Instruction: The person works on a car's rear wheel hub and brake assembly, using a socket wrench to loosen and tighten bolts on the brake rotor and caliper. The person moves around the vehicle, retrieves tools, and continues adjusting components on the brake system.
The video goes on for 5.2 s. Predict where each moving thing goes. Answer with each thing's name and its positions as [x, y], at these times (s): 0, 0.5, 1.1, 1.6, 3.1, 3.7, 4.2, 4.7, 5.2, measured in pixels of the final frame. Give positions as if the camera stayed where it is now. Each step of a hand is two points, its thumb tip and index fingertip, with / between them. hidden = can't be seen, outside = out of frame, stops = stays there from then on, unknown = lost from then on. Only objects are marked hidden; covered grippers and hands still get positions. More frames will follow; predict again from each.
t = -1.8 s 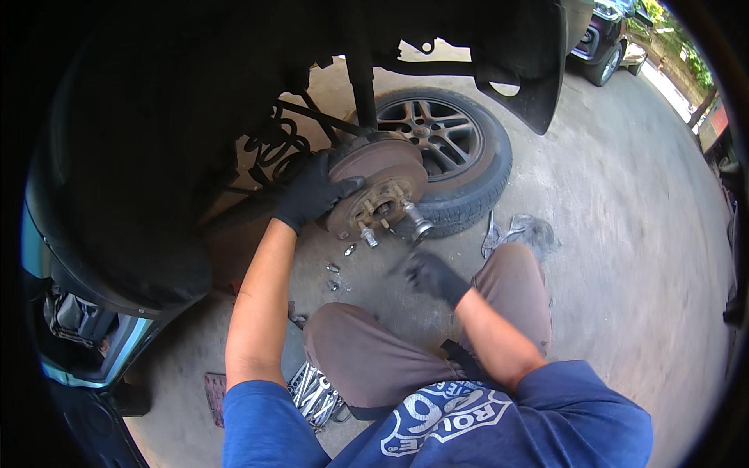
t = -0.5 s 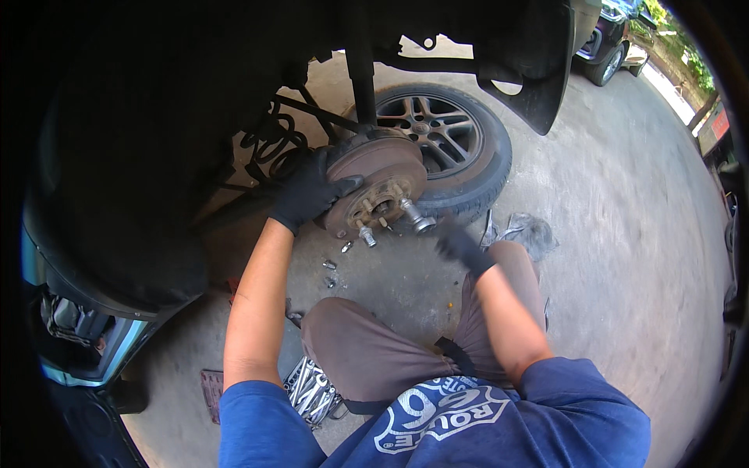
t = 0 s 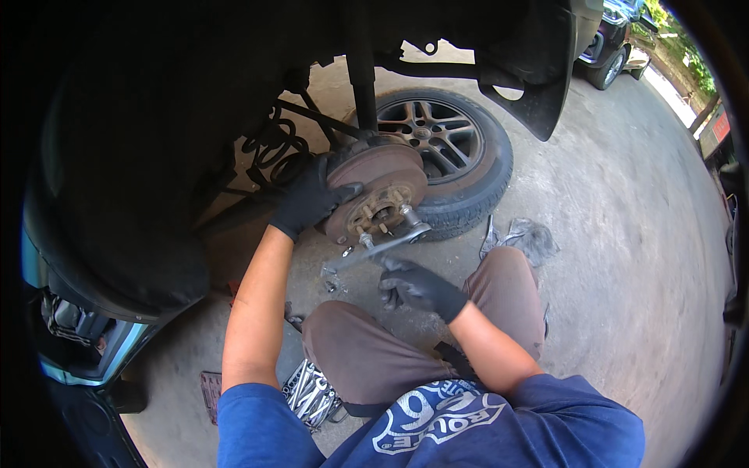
long steel ratchet socket wrench: [383, 246] [394, 209] [389, 227] [440, 217] [407, 252] [334, 286] [354, 250] [389, 259] [358, 262]
left hand: [362, 189]/[340, 160] [362, 190]/[338, 157] [367, 198]/[331, 145] [369, 197]/[331, 147] [374, 195]/[332, 148] [328, 168]/[334, 151] [328, 199]/[319, 168] stops
right hand: [403, 264]/[395, 269] [400, 254]/[386, 228] [449, 194]/[457, 149] [436, 226]/[450, 200] [369, 270]/[382, 256] [362, 288]/[346, 279] [370, 288]/[361, 288] [380, 270]/[376, 267] [370, 271]/[363, 274]

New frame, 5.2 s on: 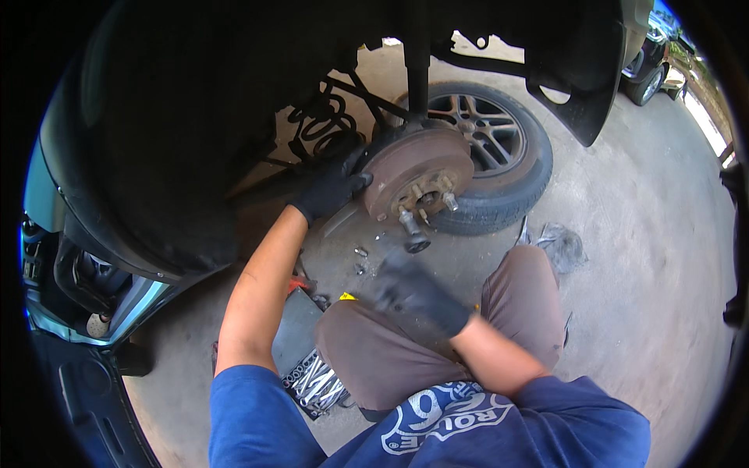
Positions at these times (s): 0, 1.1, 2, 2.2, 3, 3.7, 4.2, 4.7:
long steel ratchet socket wrench: [398, 243] [460, 220] [404, 248] [419, 247] [451, 229] [432, 240] [472, 280] hidden
left hand: [374, 178]/[366, 146] [371, 178]/[364, 147] [371, 177]/[365, 149] [371, 179]/[366, 150] [376, 174]/[363, 149] [368, 182]/[374, 159] [353, 185]/[347, 167] [367, 295]/[364, 282]
right hand: [409, 254]/[400, 257] [434, 238]/[421, 236] [413, 263]/[405, 240] [420, 263]/[418, 241] [464, 224]/[474, 217] [420, 240]/[427, 234] [407, 261]/[416, 267] [721, 260]/[712, 286]

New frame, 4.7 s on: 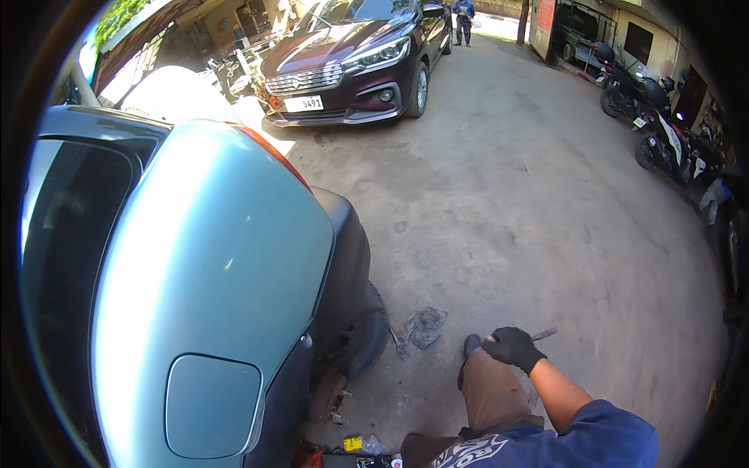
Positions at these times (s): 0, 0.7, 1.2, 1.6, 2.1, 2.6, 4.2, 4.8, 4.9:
long steel ratchet socket wrench: [529, 338] [468, 154] [389, 125] [353, 115] [246, 116] [205, 149] [181, 294] [178, 281] [169, 286]
left hand: [352, 447]/[346, 442] [401, 199]/[401, 206] [291, 137]/[292, 147] [266, 182]/[266, 186] [255, 192]/[265, 196] [220, 192]/[227, 194] [170, 292]/[173, 294] stops
right hand: [485, 344]/[494, 347] [461, 161]/[465, 158] [441, 173]/[444, 175] [347, 119]/[352, 118] [245, 119]/[249, 118] [204, 153]/[206, 150] [181, 291]/[182, 295] [177, 273]/[182, 272] [169, 280]/[173, 280]

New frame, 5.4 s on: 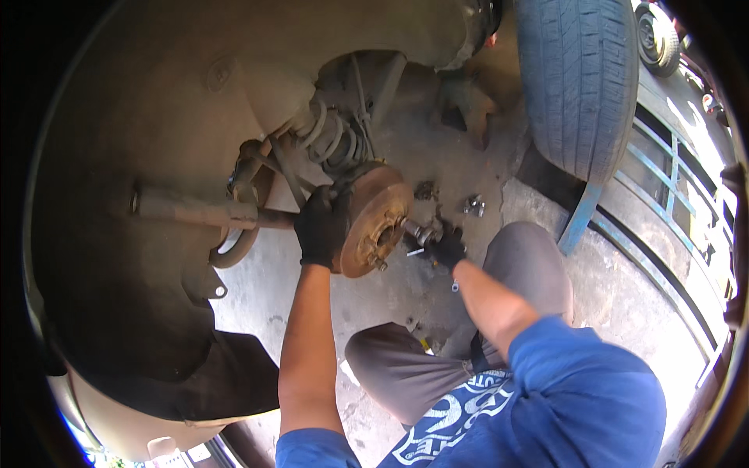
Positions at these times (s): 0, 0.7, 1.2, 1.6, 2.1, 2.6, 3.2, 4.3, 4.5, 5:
long steel ratchet socket wrench: [429, 236] [413, 252] [436, 254] [429, 240] [382, 281] [424, 239] [419, 252] [480, 218] hidden hidden
left hand: [345, 192]/[333, 193] [346, 189]/[334, 192] [348, 186]/[337, 188] [353, 183]/[338, 187] [323, 198]/[334, 186] [336, 201]/[334, 191] [341, 200]/[332, 193] [336, 202]/[336, 196] [335, 199]/[335, 203] [336, 200]/[316, 193]
right hand: [438, 225]/[445, 207] [395, 257]/[393, 269] [417, 256]/[424, 252] [394, 266]/[395, 254] [388, 285]/[370, 283] [439, 221]/[444, 205] [409, 261]/[420, 242] [466, 240]/[476, 234] [456, 242]/[466, 237] [421, 223]/[430, 208]

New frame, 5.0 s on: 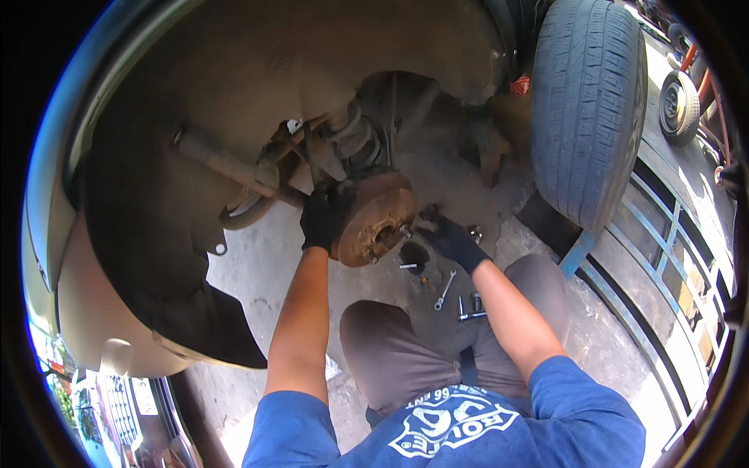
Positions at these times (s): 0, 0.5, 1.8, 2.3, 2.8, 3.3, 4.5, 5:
chrome lug nut: [406, 230] [399, 224] [399, 225] [393, 225] [386, 226] [401, 222] hidden hidden
chrome lug nut: [373, 257] [373, 255] [379, 242] [374, 249] [369, 257] [376, 244] hidden hidden
left hand: [349, 192]/[334, 183] [371, 253]/[382, 254] [383, 224]/[385, 227] [407, 219]/[402, 213] [365, 248]/[384, 247] [379, 238]/[386, 240] [365, 235]/[373, 238] [364, 241]/[374, 248]
right hand: [419, 234]/[431, 225] [393, 228]/[397, 223] [398, 223]/[399, 224] [397, 232]/[388, 238] [386, 223]/[392, 218] [401, 218]/[400, 219] [384, 222]/[384, 216] [553, 1]/[570, 4]

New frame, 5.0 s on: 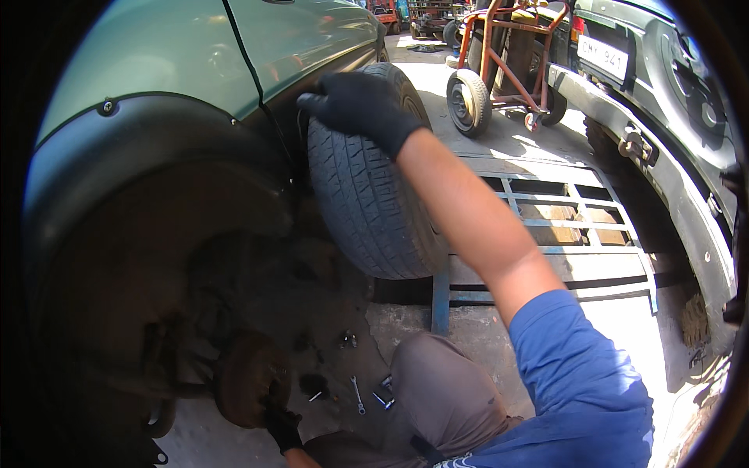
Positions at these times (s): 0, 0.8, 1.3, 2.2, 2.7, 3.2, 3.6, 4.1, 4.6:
car wheel with worn grey tire: [374, 187] [377, 158] [406, 127] [517, 256] [513, 260] outside stops
light teal car door: [304, 41] [304, 41] [304, 41] [304, 41] [304, 41] [304, 41] [268, 18] [333, 3] [462, 24]
left hand: [265, 397]/[277, 398] [316, 153]/[305, 164] [348, 145]/[339, 156] [563, 241]/[542, 248] [560, 269]/[536, 261] [240, 64]/[215, 48] [178, 8]/outside [173, 19]/[155, 5] [191, 6]/outside
right hand: [302, 114]/[321, 102] [346, 99]/[359, 75] [429, 102]/[450, 87] [612, 266]/[604, 276] [598, 296]/[599, 300] [413, 48]/[398, 67] [275, 11]/[270, 24] outside [589, 23]/[587, 30]

